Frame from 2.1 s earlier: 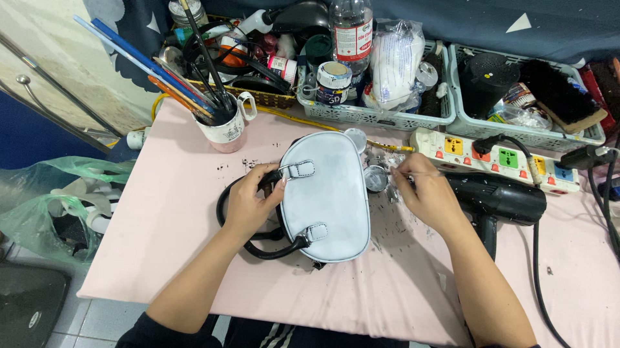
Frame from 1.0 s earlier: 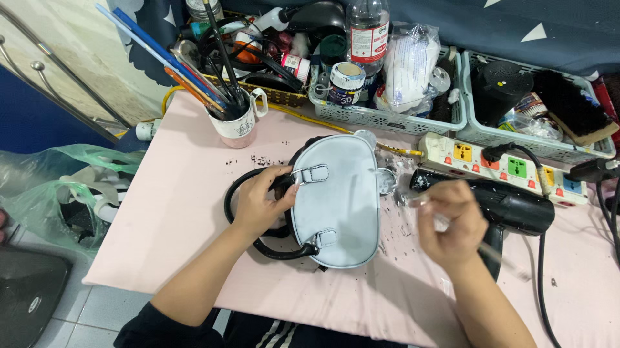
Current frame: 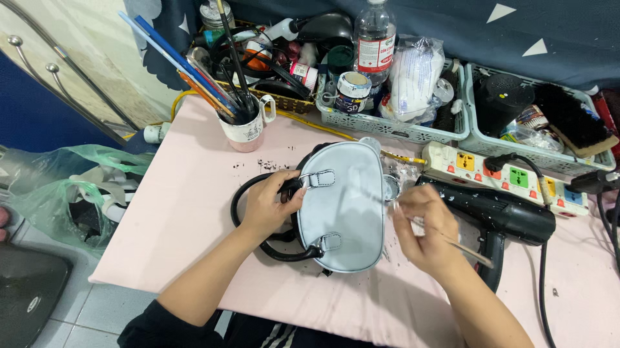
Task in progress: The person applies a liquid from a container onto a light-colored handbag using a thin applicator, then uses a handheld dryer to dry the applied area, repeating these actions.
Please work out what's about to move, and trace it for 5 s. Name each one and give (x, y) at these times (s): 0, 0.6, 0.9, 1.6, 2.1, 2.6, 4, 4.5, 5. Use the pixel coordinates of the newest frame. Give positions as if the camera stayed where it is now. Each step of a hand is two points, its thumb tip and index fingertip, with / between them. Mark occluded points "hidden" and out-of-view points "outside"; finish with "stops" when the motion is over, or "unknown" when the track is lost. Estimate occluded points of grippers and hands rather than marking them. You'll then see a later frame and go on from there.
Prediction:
thin paintbrush: (423, 225) (411, 212) (422, 214) (411, 237) (413, 240) (421, 218) (404, 248) stops
black hair dryer: (498, 215) (498, 215) (498, 215) (498, 215) (498, 215) (498, 215) (493, 209) (496, 206) (537, 183)
left hand: (306, 193)/(296, 175) (308, 194)/(299, 175) (307, 194)/(298, 175) (309, 194)/(299, 174) (309, 195)/(299, 175) (308, 194)/(298, 174) (301, 185)/(295, 173) stops
right hand: (393, 205)/(404, 207) (383, 196)/(398, 196) (399, 199)/(412, 199) (390, 223)/(401, 222) (388, 228)/(397, 227) (401, 206)/(414, 203) (465, 243)/(484, 223) (481, 249)/(491, 248) (507, 244)/(528, 229)

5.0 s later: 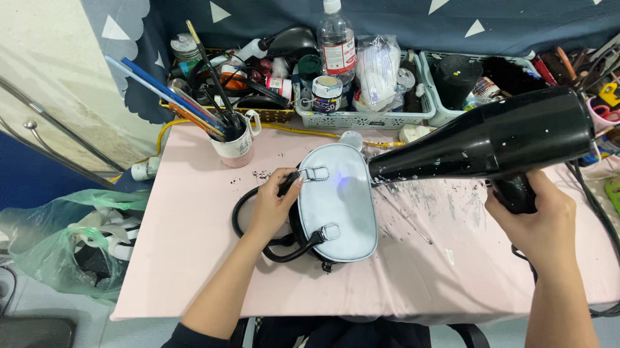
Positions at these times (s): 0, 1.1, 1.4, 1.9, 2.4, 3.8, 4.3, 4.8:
black hair dryer: (504, 140) (508, 172) (516, 181) (519, 185) (529, 186) (514, 183) (508, 172) (495, 175)
right hand: (492, 195)/(505, 178) (493, 205)/(513, 202) (499, 209)/(523, 192) (503, 210)/(525, 192) (521, 215)/(537, 197) (498, 204)/(522, 184) (497, 200)/(525, 182) (491, 201)/(514, 186)

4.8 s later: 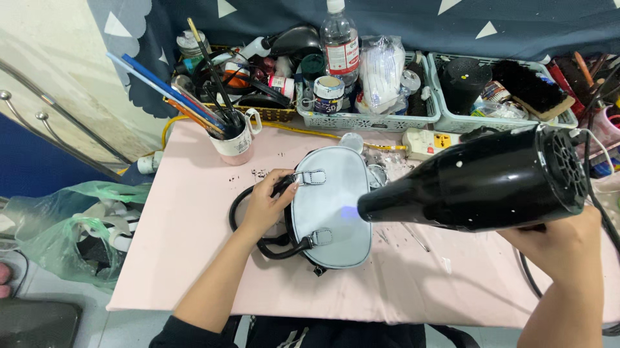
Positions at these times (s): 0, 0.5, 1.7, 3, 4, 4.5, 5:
light blue handbag with black handles: (325, 208) (326, 210) (325, 209) (323, 205) (305, 204) (298, 205) (298, 205)
thin paintbrush: (409, 230) (409, 230) (409, 230) (409, 230) (382, 209) (395, 206) (397, 207)
left hand: (296, 186)/(294, 176) (297, 189)/(294, 176) (291, 180)/(294, 174) (295, 190)/(284, 200) (303, 161)/(283, 161) (252, 181)/(238, 184) (233, 212)/(237, 235)
right hand: (485, 209)/(508, 194) (491, 209)/(513, 196) (467, 205)/(502, 176) (446, 221)/(452, 207) (394, 221)/(405, 206) (405, 214)/(399, 206) (408, 212)/(402, 205)

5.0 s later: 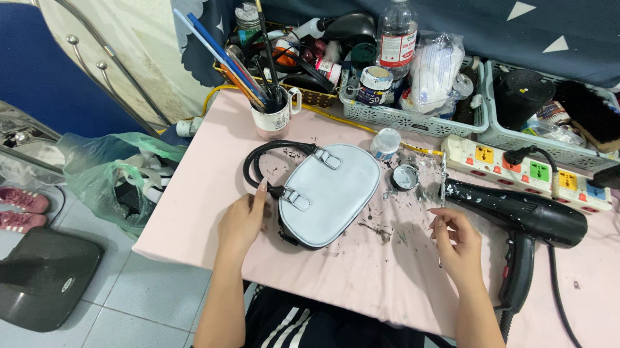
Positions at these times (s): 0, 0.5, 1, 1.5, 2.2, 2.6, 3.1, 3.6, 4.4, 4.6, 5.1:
light blue handbag with black handles: (325, 193) (340, 189) (354, 192) (339, 175) (335, 169) (333, 169) (333, 168) (331, 170) (332, 169) (334, 170) (340, 172)
thin paintbrush: (442, 209) (442, 214) (482, 212) (487, 193) (440, 158) (434, 163) (304, 112) (255, 96) (300, 91) (349, 100) (423, 146)
left hand: (264, 187)/(262, 211) (291, 183)/(283, 182) (301, 177)/(304, 170) (297, 133)/(302, 127) (297, 136)/(300, 114) (296, 137)/(293, 111) (299, 144)/(295, 114) (299, 145)/(295, 115) (299, 145)/(294, 115) (300, 147)/(291, 115) (300, 149)/(313, 137)
right hand: (438, 222)/(433, 213) (440, 220)/(428, 206) (457, 217)/(464, 204) (453, 192)/(457, 192) (433, 181)/(436, 180) (442, 180)/(444, 182) (370, 196)/(376, 195) (361, 184)/(367, 183) (375, 160)/(376, 165) (401, 159)/(401, 161) (430, 185)/(433, 180)

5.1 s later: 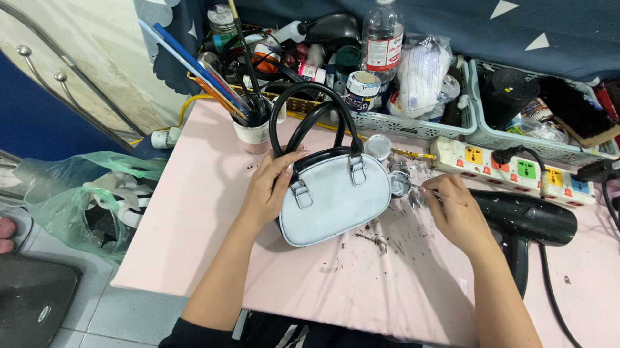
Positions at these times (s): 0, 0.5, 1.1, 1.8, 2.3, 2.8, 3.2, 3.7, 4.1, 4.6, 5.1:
thin paintbrush: (438, 194) (466, 188) (388, 177) (409, 201) (403, 200) (385, 207) (386, 227) (393, 228) (387, 222) stops
left hand: (288, 169)/(301, 155) (289, 169)/(295, 144) (288, 171)/(296, 143) (288, 172)/(295, 144) (289, 173)/(297, 144) (289, 174)/(297, 145) (288, 173)/(297, 146) (288, 172)/(296, 144) stops
right hand: (426, 197)/(429, 192) (458, 179)/(466, 180) (378, 168)/(385, 173) (388, 183)/(396, 189) (384, 182)/(387, 187) (376, 195)/(383, 199) (375, 204)/(385, 217) (382, 202)/(391, 216) (376, 201)/(385, 215) (377, 202)/(372, 209) (379, 203)/(376, 205)

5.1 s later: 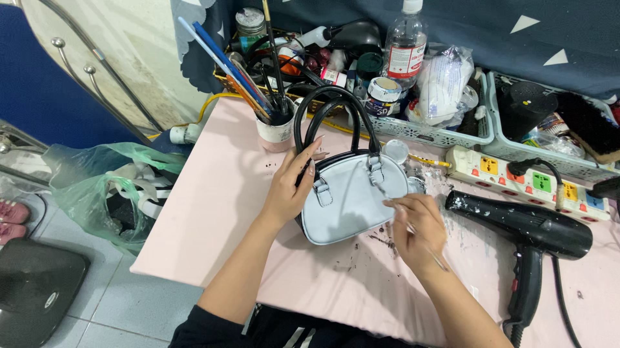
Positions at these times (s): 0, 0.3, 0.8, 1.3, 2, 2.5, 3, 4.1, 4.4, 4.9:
thin paintbrush: (407, 222) (403, 217) (372, 217) (462, 224) (460, 201) (436, 202) (394, 211) (391, 213) stops
right hand: (399, 205)/(397, 207) (394, 201)/(402, 210) (367, 211)/(371, 215) (444, 205)/(444, 213) (448, 193)/(454, 200) (470, 196)/(468, 206) (392, 200)/(396, 206) (391, 205)/(394, 209) (392, 205)/(396, 212) (391, 209)/(393, 215)

